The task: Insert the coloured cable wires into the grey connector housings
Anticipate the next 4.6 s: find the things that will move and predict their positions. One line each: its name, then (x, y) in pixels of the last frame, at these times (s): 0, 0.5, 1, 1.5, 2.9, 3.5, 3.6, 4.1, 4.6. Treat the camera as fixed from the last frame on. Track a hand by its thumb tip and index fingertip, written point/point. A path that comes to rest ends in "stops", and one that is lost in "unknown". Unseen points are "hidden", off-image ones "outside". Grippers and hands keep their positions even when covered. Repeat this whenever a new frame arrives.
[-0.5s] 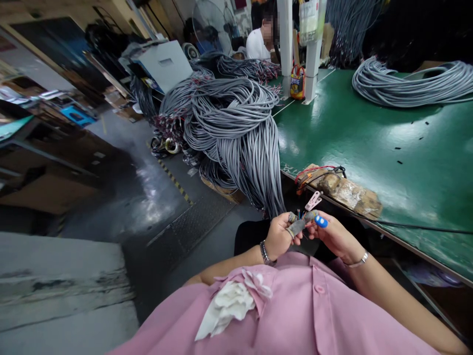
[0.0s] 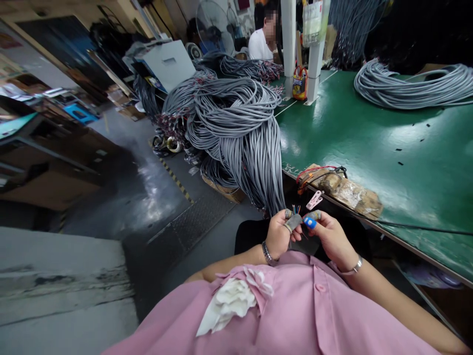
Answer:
left hand: (299, 216)/(297, 222) (306, 223)/(301, 230) (299, 214)/(295, 221) (306, 212)/(301, 218) (301, 209)/(297, 215) (303, 210)/(300, 216) (303, 211)/(300, 217) (303, 222)/(298, 228) (306, 224)/(304, 230)
right hand: (307, 221)/(308, 222) (308, 220)/(311, 224) (319, 214)/(313, 218) (324, 198)/(313, 206) (325, 193)/(309, 197) (324, 194)/(313, 196) (326, 194)/(313, 197) (311, 218)/(310, 221) (314, 215)/(310, 222)

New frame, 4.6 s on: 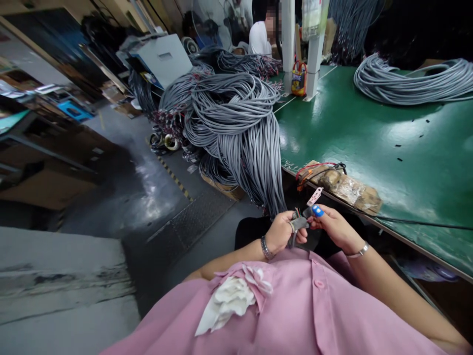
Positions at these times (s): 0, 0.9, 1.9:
right hand: (314, 211)/(310, 218) (311, 215)/(307, 220) (304, 219)/(306, 223)

